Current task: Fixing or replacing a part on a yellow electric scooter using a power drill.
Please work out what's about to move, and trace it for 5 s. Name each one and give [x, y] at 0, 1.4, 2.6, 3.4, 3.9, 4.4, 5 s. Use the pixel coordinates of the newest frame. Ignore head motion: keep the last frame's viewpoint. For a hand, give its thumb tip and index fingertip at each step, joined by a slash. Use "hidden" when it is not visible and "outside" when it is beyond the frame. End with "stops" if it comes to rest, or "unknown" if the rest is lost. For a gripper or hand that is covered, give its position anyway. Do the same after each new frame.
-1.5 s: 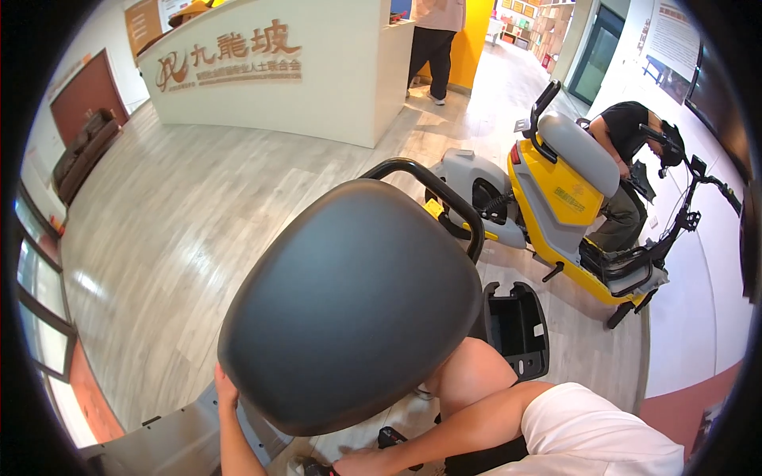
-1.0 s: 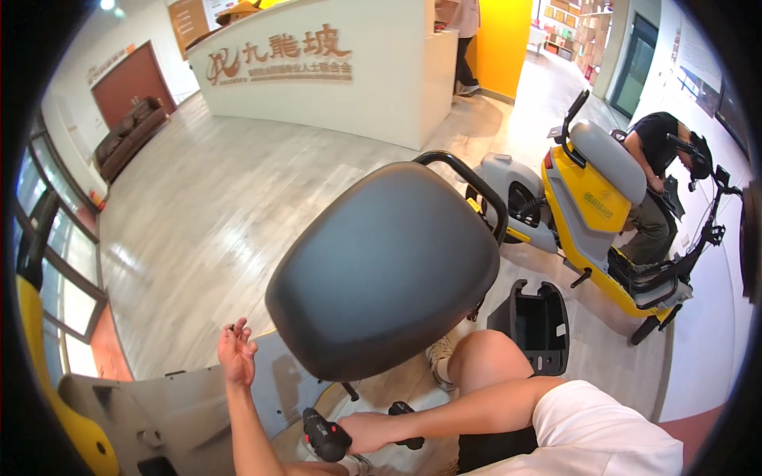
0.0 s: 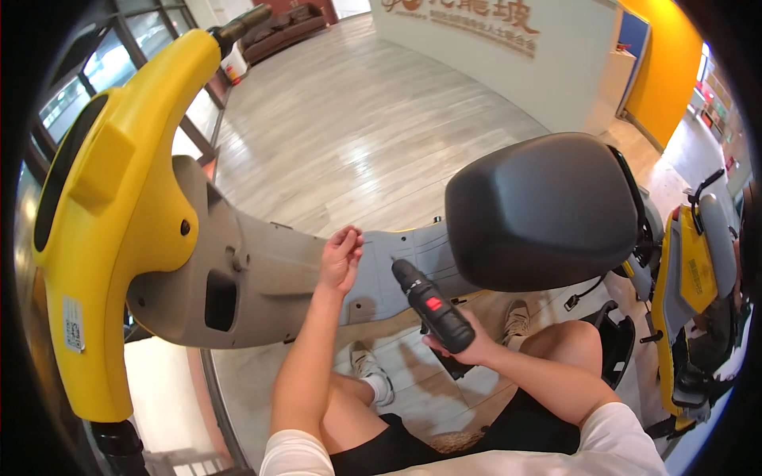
black and red cordless drill: [436, 313] [442, 314] [413, 238] [416, 233] [416, 232] [404, 234] [413, 228]
small metal screw: [356, 233] [387, 258] hidden hidden hidden hidden hidden
left hand: [350, 232]/[351, 228] [378, 249]/[383, 248] [412, 230]/[411, 233] [409, 237]/[408, 241] [401, 239]/[402, 236] [398, 248]/[401, 239] [381, 338]/[393, 327]
right hand: [423, 343]/[429, 326] [426, 342]/[436, 336] [397, 247]/[403, 256] [403, 228]/[407, 246] [402, 230]/[408, 247] [391, 239]/[398, 249] [404, 242]/[408, 243]

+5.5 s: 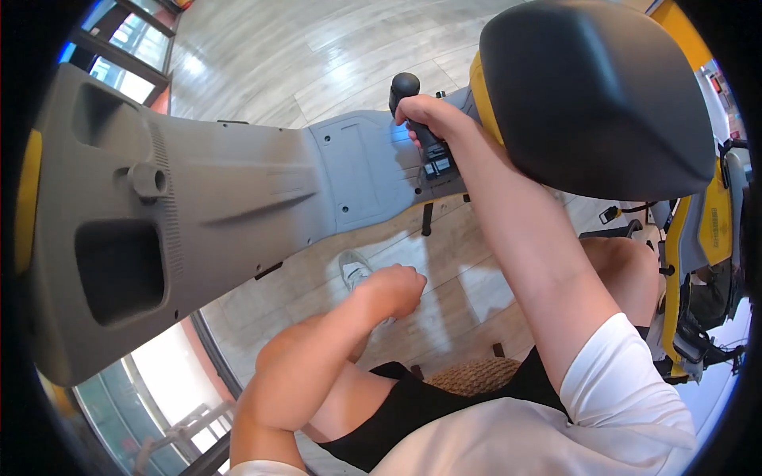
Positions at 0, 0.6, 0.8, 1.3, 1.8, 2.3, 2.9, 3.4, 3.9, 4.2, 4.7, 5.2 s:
black and red cordless drill: [408, 101] [399, 106] [393, 110] [407, 99] [418, 162] [407, 226] [385, 224] [396, 249] [439, 283] [428, 250] [439, 221] [432, 213]
left hand: [411, 305]/[411, 290] [408, 300]/[407, 285] [408, 299]/[409, 285] [408, 298]/[408, 283] [383, 271]/[385, 262] [355, 213]/[358, 214] [383, 176]/[394, 183] [394, 194]/[391, 199] [407, 213]/[416, 224] [377, 190]/[389, 206] [386, 184]/[397, 194] [395, 191]/[393, 196]
right hand: [399, 120]/[404, 124] [401, 130]/[407, 132] [404, 135]/[409, 136] [398, 123]/[402, 126] [406, 185]/[413, 175] [401, 235]/[404, 223] [396, 231]/[400, 210] [415, 250]/[415, 229] [470, 280]/[455, 248] [455, 257]/[442, 219] [440, 256]/[444, 227] [442, 230]/[451, 244]

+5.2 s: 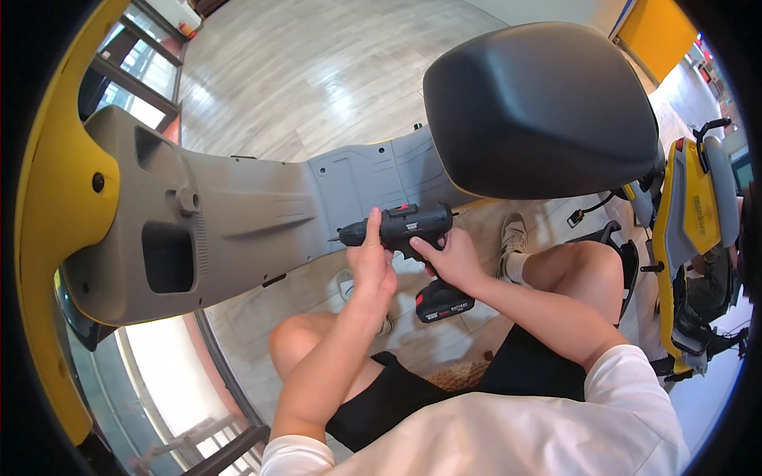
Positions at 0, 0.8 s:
black and red cordless drill: [405, 227] [387, 239]
left hand: [373, 210]/[373, 216] [355, 215]/[397, 215]
right hand: [414, 241]/[424, 253] [414, 267]/[398, 224]

